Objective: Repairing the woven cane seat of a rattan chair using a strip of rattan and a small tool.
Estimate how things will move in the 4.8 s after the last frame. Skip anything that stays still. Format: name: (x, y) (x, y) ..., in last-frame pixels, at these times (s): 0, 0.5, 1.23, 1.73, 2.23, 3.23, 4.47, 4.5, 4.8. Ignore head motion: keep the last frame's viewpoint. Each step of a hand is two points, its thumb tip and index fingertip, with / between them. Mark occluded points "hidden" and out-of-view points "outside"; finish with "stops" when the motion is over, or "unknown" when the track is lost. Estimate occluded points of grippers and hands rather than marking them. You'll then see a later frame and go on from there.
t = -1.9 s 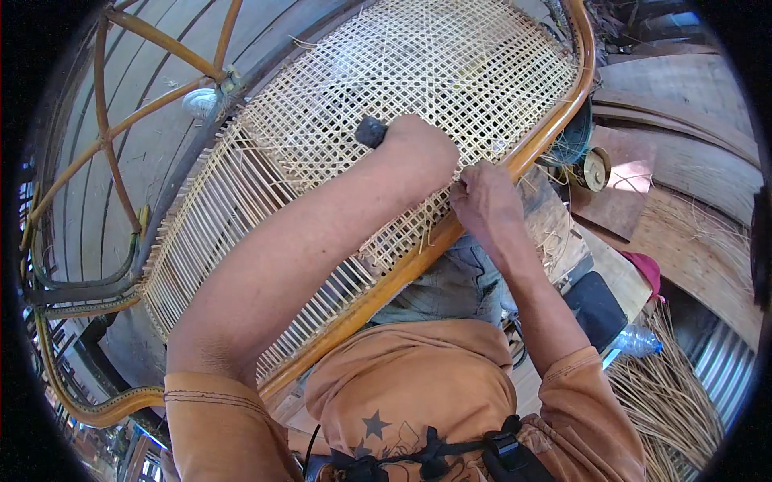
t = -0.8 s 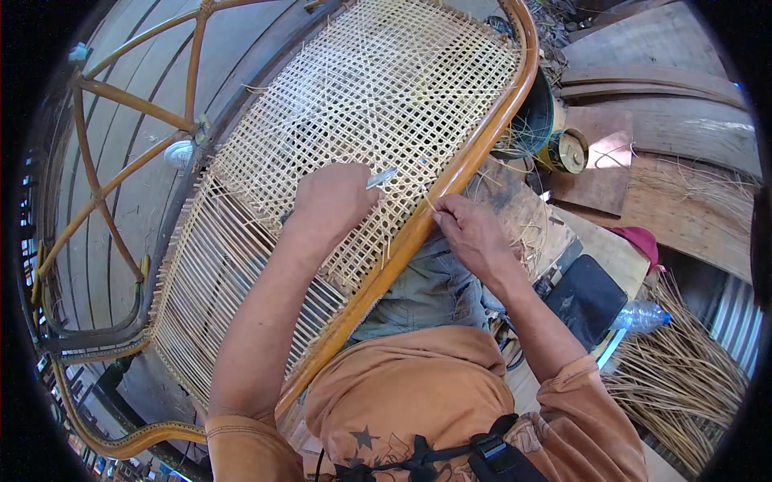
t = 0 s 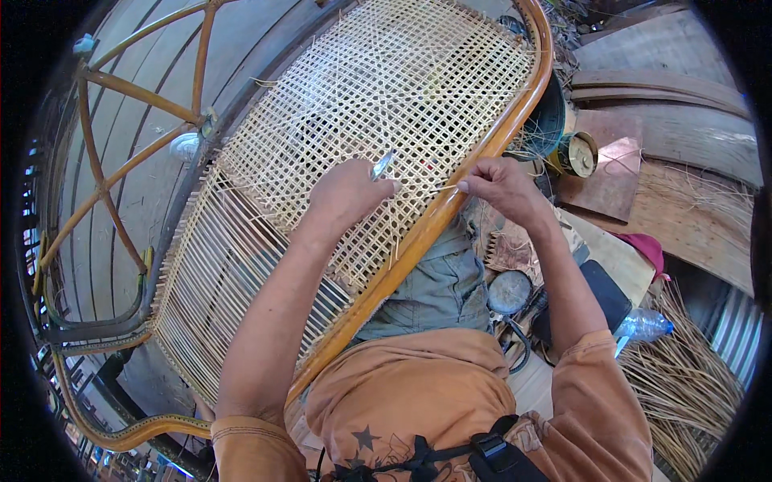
small knife with black wrapped handle: (379, 169) (372, 169) (363, 175) (370, 172) (360, 168) (311, 182) (294, 183) (295, 183) (278, 180)
thin rattan strip: (434, 189) (425, 189) (472, 185) (469, 183) (464, 184) (389, 189) (375, 192) (375, 192) (364, 192)
left hand: (394, 189)/(369, 200) (377, 189)/(361, 198) (382, 180)/(358, 203) (388, 180)/(364, 194) (380, 172)/(360, 193) (306, 188)/(294, 190) (296, 185)/(284, 192) (296, 185)/(284, 192) (286, 184)/(273, 192)
right hand: (462, 183)/(468, 189) (458, 186)/(466, 192) (691, 428)/(683, 444) unknown

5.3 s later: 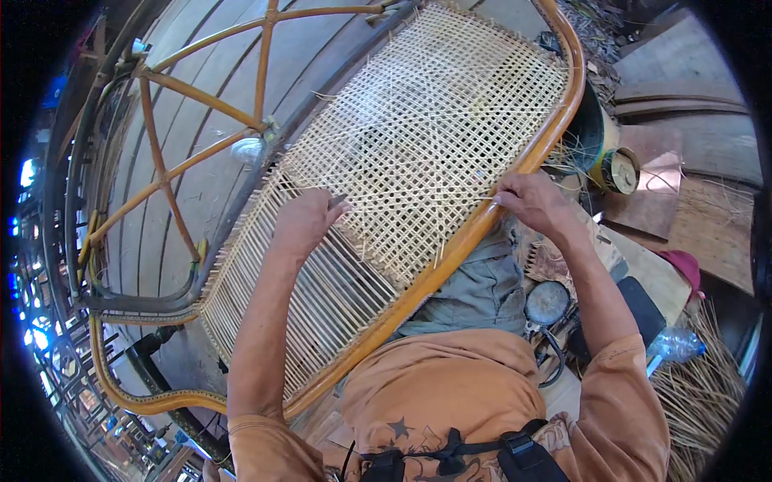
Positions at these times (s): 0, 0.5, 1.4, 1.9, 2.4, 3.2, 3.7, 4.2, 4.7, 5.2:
small knife with black wrapped handle: (334, 202) (336, 205) (312, 221) (360, 209) (412, 197) (421, 185) (418, 186) (418, 185) (414, 187) (418, 155)
thin rattan strip: (420, 202) (415, 201) (409, 214) (426, 201) (455, 199) (465, 201) (456, 202) (453, 201) (454, 200) (461, 190)
left hand: (351, 208)/(327, 211) (338, 210)/(327, 204) (332, 226)/(323, 233) (364, 190)/(354, 183) (411, 208)/(403, 200) (435, 202)/(411, 209) (426, 201)/(406, 208) (420, 202)/(405, 208) (415, 204)/(401, 209) (424, 170)/(416, 170)

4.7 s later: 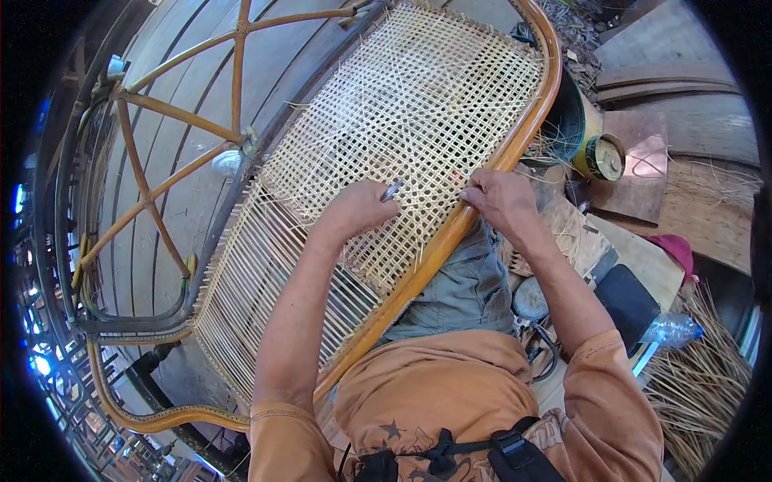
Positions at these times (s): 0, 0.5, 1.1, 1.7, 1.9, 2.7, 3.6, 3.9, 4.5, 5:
small knife with black wrapped handle: (390, 192) (391, 160) (402, 252) (472, 281) (468, 260) (446, 177) (443, 186) stops
thin rattan strip: (431, 201) (437, 191) (336, 212) (378, 206) (378, 206) (357, 210) (361, 210) (341, 212) (336, 209) (340, 214)
black-handled scissors: (540, 345) (540, 345) (540, 345) (537, 336) (547, 347) (501, 223) (532, 346) stops
wooden glue applicator stick: hidden hidden (521, 187) (521, 187) (521, 187) (521, 187) (521, 187) (515, 184) (529, 236) (469, 207)
left hand: (391, 209)/(379, 215) (397, 175)/(389, 175) (443, 191)/(444, 193) (468, 281)/(456, 280) (477, 262)/(470, 262) (455, 191)/(456, 190) (456, 193)/(448, 197) (453, 188)/(452, 191) (453, 195)/(453, 197) (456, 196)/(453, 203)
right hand: (469, 191)/(477, 193) (478, 185)/(481, 184) (554, 262)/(551, 262) (538, 342)/(538, 327) (551, 347)/(553, 333) (490, 232)/(510, 232) (534, 270)/(540, 259) (522, 191)/(523, 180) (527, 251)/(520, 260) (468, 225)/(467, 236)

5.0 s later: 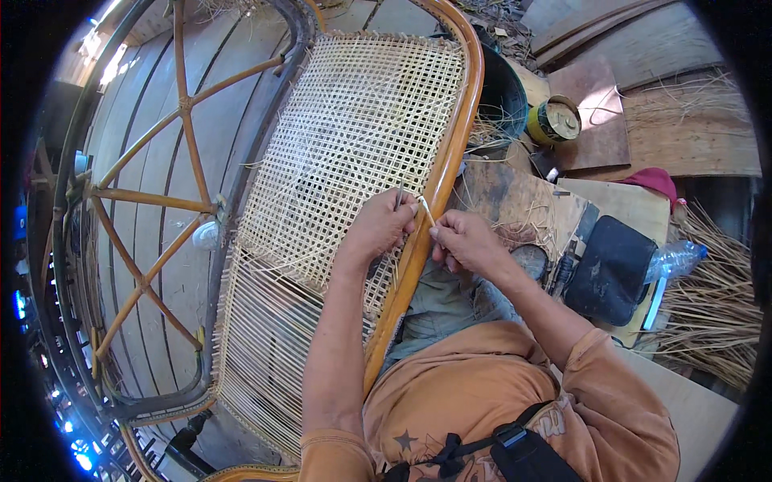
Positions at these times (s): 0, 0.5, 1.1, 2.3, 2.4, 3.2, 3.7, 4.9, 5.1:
small knife with black wrapped handle: (397, 202) (400, 200) (395, 200) (407, 183) (403, 186) (404, 226) (450, 196) (404, 168) (414, 175)
thin rattan strip: (314, 255) (313, 257) (311, 257) (321, 249) (322, 250) (328, 249) (369, 237) (393, 218) (394, 217)
wooden glue applicator stick: (428, 213) (428, 214) (459, 210) (475, 173) (475, 168) (485, 169) stops
left hand: (415, 207)/(414, 214) (415, 204)/(414, 215) (415, 203)/(412, 212) (405, 195)/(393, 201) (406, 198)/(392, 203) (421, 213)/(429, 224) (362, 245)/(347, 240) (379, 222)/(375, 229) (379, 221)/(375, 229)
right hand: (434, 230)/(436, 240) (437, 231)/(445, 229) (467, 232)/(473, 234) (482, 185)/(488, 183) (481, 181)/(486, 177) (500, 231)/(491, 225) (443, 210)/(439, 196) (397, 191)/(392, 167) (404, 195)/(402, 178)

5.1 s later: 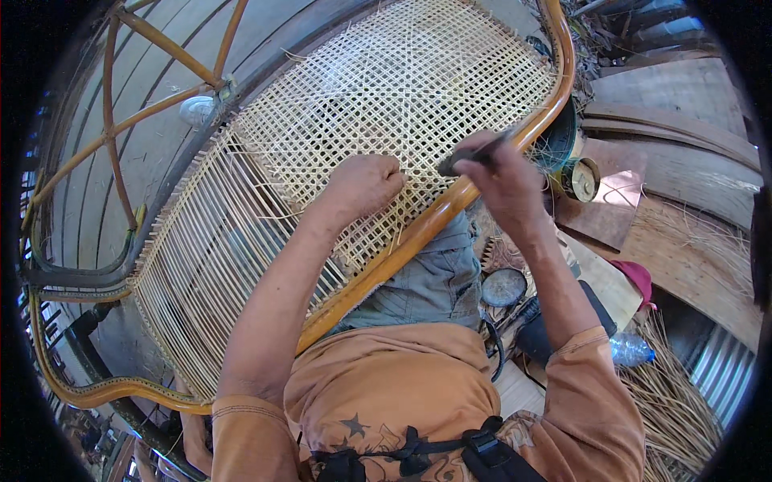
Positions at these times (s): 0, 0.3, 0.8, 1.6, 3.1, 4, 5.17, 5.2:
small knife with black wrapped handle: (476, 153) (477, 150) (491, 148) (465, 208) (293, 289) (400, 161) (336, 152) (340, 152)
thin rattan strip: (422, 181) (418, 181) (279, 207) (383, 181) (284, 185) (415, 179) (405, 227) (404, 228)
left hand: (400, 177)/(387, 183) (400, 179)/(383, 183) (392, 179)/(372, 183) (331, 177)/(317, 184) (270, 258)/(300, 259) (389, 167)/(379, 184) (387, 168)/(381, 170) (389, 168)/(384, 169)
right hand: (456, 166)/(463, 148) (455, 170)/(457, 154) (479, 161)/(480, 149) (468, 222)/(478, 215) (336, 213)/(327, 189) (427, 152)/(423, 160) (419, 198)/(430, 203) (418, 199)/(430, 204)

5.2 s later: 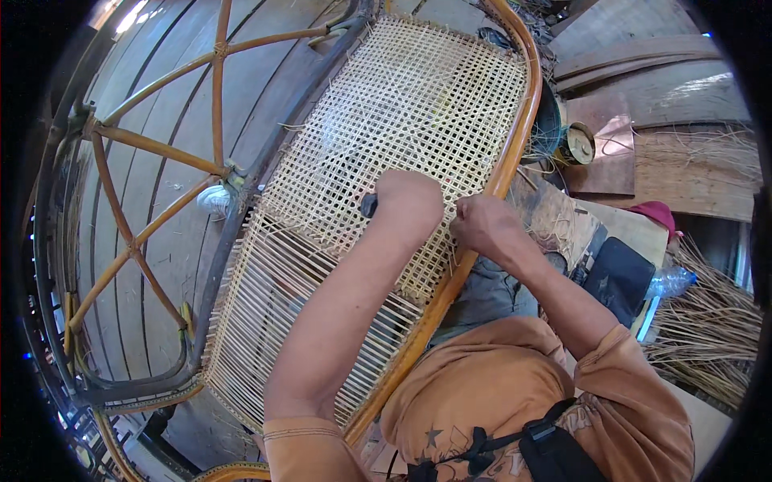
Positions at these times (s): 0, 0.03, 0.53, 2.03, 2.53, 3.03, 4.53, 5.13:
small knife with black wrapped handle: (370, 205) (373, 204) (368, 201) (360, 201) (334, 211) (276, 242) (311, 232) (350, 214)
thin rattan strip: (454, 251) (453, 252) (453, 253) (451, 251) (424, 212) (390, 216) (403, 220) (403, 217)
left hand: (420, 205)/(414, 208) (422, 204)/(416, 207) (418, 208)/(414, 206) (409, 208)/(405, 208) (409, 214)/(386, 213) (362, 222)/(335, 230) (382, 222)/(364, 223) (365, 222)/(345, 232)
right hand: (456, 221)/(465, 222) (456, 223)/(466, 223) (459, 217)/(467, 220) (444, 215)/(450, 215) (441, 217)/(446, 214) (432, 208)/(434, 206) (429, 220)/(425, 213) (444, 205)/(450, 198)

